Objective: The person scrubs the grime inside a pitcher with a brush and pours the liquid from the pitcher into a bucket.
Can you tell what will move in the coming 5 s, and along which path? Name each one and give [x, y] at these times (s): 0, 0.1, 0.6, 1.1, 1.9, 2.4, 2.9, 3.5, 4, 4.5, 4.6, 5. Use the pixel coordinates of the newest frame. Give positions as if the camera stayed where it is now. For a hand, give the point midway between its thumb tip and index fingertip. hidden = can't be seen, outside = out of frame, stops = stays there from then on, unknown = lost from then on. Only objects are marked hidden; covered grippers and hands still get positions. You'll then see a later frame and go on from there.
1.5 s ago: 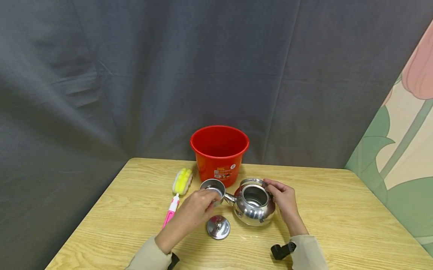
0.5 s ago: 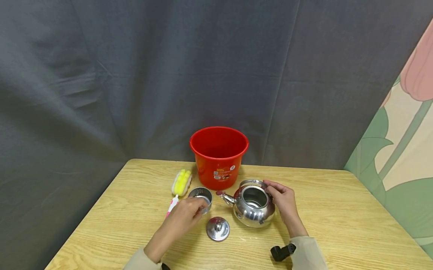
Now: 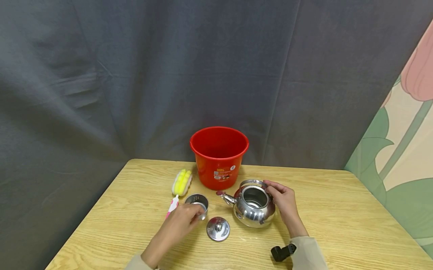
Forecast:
round metal tea strainer: [197, 205] [196, 207] [194, 211] [193, 214] [192, 218] stops
left hand: [206, 217] [205, 218] [203, 221] [201, 225] [199, 229] [200, 231] [201, 230] [196, 221] [184, 215] [177, 217] [176, 218] [174, 220]

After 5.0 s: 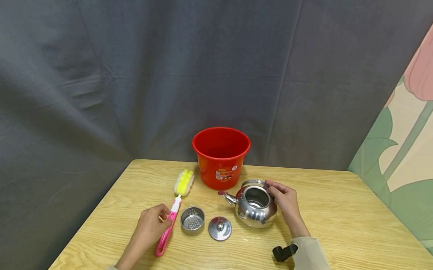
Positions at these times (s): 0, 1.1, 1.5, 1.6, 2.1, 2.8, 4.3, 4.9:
sponge brush with pink handle: [175, 207] [175, 207] [175, 207] [175, 207] [176, 207] [175, 205] [169, 198] [168, 198]
left hand: [176, 219] [177, 225] [175, 227] [175, 228] [173, 230] [174, 227] [168, 209] [166, 208]

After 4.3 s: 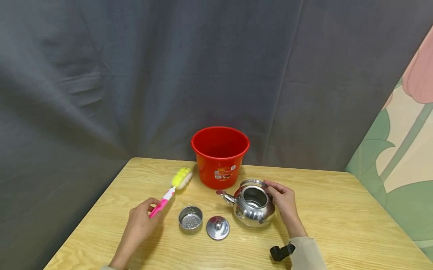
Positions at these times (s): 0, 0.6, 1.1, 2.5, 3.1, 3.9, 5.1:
sponge brush with pink handle: [167, 197] [166, 197] [165, 195] [164, 193] [162, 193] [154, 188] [146, 178]
left hand: [166, 208] [164, 207] [162, 205] [161, 205] [158, 204] [148, 201] [138, 195]

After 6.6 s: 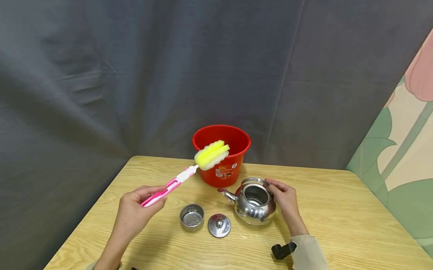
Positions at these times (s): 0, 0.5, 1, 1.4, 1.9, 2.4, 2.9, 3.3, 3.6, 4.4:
sponge brush with pink handle: [181, 178] [198, 183] [208, 192] [210, 194] [215, 194] [219, 195] [223, 195] [226, 193] [228, 191] [236, 186]
left hand: [170, 195] [186, 198] [194, 205] [195, 206] [201, 204] [205, 204] [210, 202] [215, 197] [217, 194] [232, 187]

